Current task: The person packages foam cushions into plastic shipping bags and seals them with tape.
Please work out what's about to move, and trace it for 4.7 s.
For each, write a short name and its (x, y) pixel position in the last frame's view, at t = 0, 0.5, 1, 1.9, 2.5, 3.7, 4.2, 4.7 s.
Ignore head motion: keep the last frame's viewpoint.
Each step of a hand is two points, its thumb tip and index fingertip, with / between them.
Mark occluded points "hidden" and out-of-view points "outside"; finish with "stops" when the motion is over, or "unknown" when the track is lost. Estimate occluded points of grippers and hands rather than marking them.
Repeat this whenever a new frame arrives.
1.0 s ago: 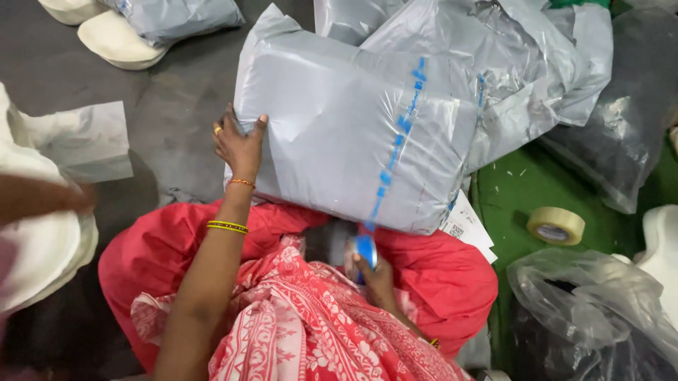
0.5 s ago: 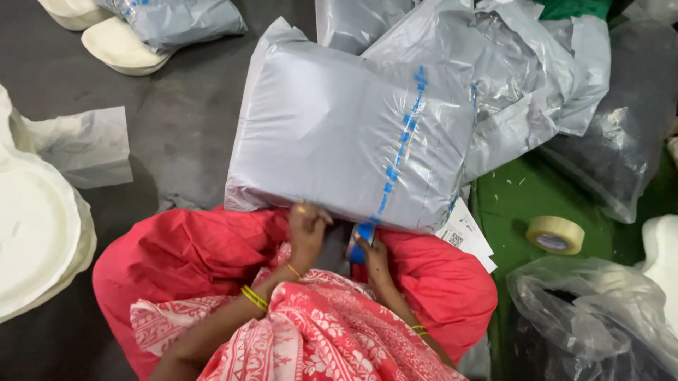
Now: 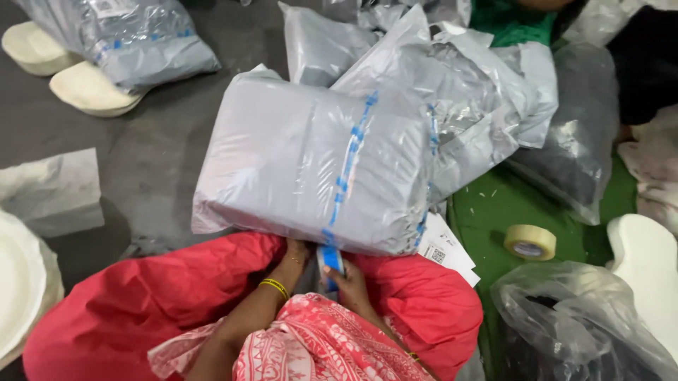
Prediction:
filled grey plastic shipping bag: (316, 161) (309, 160) (302, 173) (319, 144) (318, 137) (313, 133) stops
blue printed tape roll: (329, 268) (338, 243) (382, 154) (352, 220) (326, 240) (305, 215) (322, 243) (326, 235)
orange-handled scissors: hidden hidden hidden hidden hidden outside (480, 371) (361, 248)
left hand: (314, 226)/(316, 222) (299, 223)/(308, 219) (298, 259)/(306, 231) (328, 156)/(306, 92) (330, 136)/(305, 93) (295, 200)/(295, 191) (323, 215)/(323, 219) (320, 213)/(321, 213)
right hand: (328, 269)/(326, 269) (328, 268)/(338, 254) (384, 152)/(387, 137) (350, 215)/(347, 215) (332, 218)/(323, 229) outside outside (365, 263)/(376, 258)

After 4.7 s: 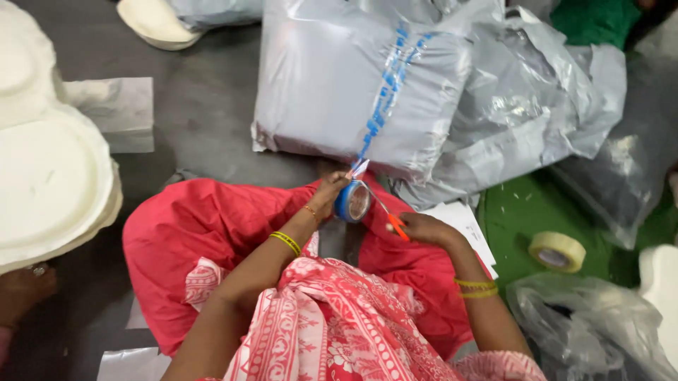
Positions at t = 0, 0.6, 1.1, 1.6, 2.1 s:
blue printed tape roll: (353, 201) (343, 228) (370, 219) (443, 275) (488, 321)
orange-handled scissors: (389, 216) (399, 213) (478, 366) outside outside
left hand: (350, 178)/(351, 179) (353, 205)/(355, 205) (377, 202)/(376, 203) (445, 300)/(450, 261) (316, 303)/(323, 294)
right hand: (391, 230)/(402, 228) (409, 224)/(420, 215) (504, 312)/(513, 313) (469, 277)/(472, 279) (512, 331)/(509, 335)

